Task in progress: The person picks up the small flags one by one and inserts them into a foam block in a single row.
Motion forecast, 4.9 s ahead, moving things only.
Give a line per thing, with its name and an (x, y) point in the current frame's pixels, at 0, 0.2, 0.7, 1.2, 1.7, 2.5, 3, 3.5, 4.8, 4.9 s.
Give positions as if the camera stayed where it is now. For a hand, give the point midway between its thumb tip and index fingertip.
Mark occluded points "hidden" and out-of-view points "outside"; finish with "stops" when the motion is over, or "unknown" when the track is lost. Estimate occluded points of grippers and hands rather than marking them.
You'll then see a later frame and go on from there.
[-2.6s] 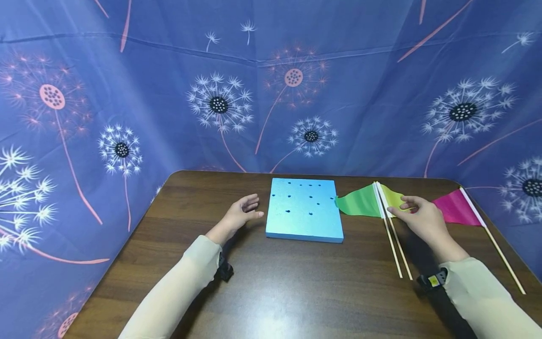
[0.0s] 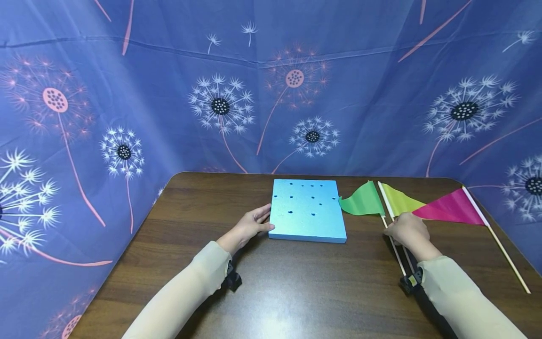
green triangular flag: (366, 201) (366, 201) (370, 192) (365, 176) (372, 157) (356, 125) (345, 117) (327, 115) (295, 124) (293, 125)
right hand: (398, 237) (397, 238) (396, 226) (384, 208) (380, 188) (357, 164) (335, 156) (316, 151) (282, 159) (282, 161)

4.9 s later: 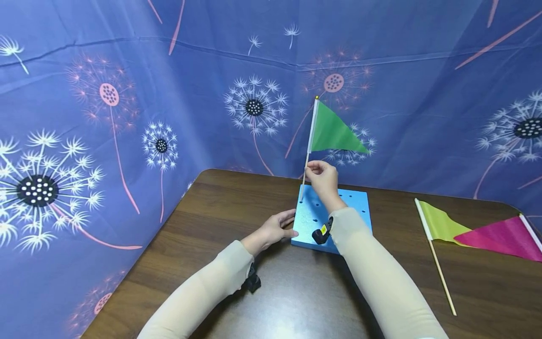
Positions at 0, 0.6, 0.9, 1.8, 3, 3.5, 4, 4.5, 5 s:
right hand: (311, 166) (310, 171) (309, 172) (310, 173) (331, 174) (352, 176) (371, 180) (387, 183) (405, 190)

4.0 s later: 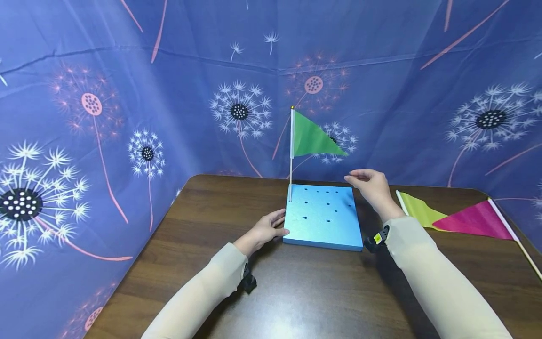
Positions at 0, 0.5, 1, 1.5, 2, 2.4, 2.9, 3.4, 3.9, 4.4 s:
right hand: (354, 175) (369, 177) (385, 182) (397, 196) (412, 207) (422, 219) (427, 234) (430, 243) (426, 256) (428, 263)

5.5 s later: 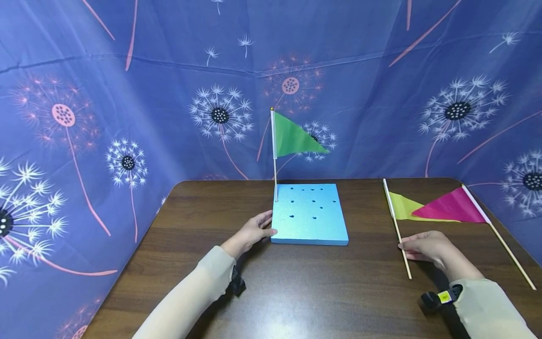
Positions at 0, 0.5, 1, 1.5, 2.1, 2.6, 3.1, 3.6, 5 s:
yellow triangular flag: (401, 206) (392, 198) (391, 185) (382, 165) (370, 150) (364, 132) (357, 125) (338, 120) (306, 121)
right hand: (407, 249) (400, 241) (398, 229) (393, 214) (382, 201) (374, 186) (365, 181) (351, 177) (317, 173)

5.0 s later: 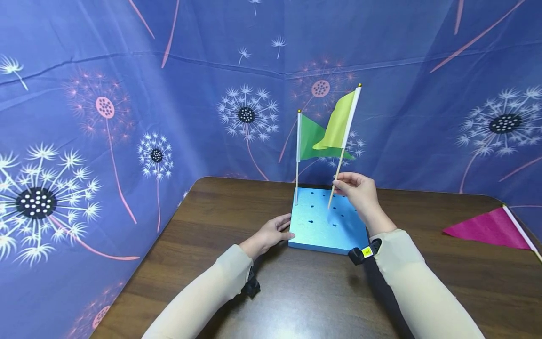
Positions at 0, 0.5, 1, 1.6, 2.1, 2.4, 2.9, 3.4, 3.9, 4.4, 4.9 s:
yellow triangular flag: (340, 127) (331, 128) (319, 131) (312, 137) (311, 139) (312, 143) (312, 145) (310, 153) stops
right hand: (341, 180) (333, 178) (326, 179) (322, 182) (320, 182) (320, 182) (321, 183) (320, 188) (319, 188) (324, 189) (330, 187)

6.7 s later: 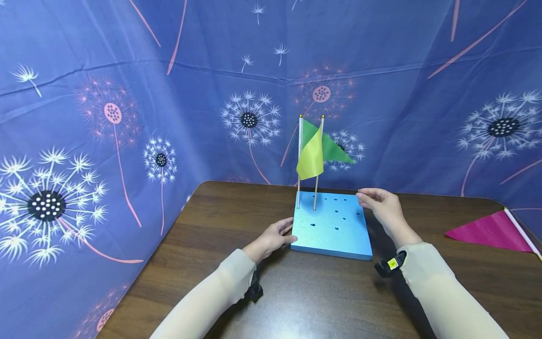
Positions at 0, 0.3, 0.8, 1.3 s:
right hand: (366, 192) (374, 194) (403, 199) (434, 205)

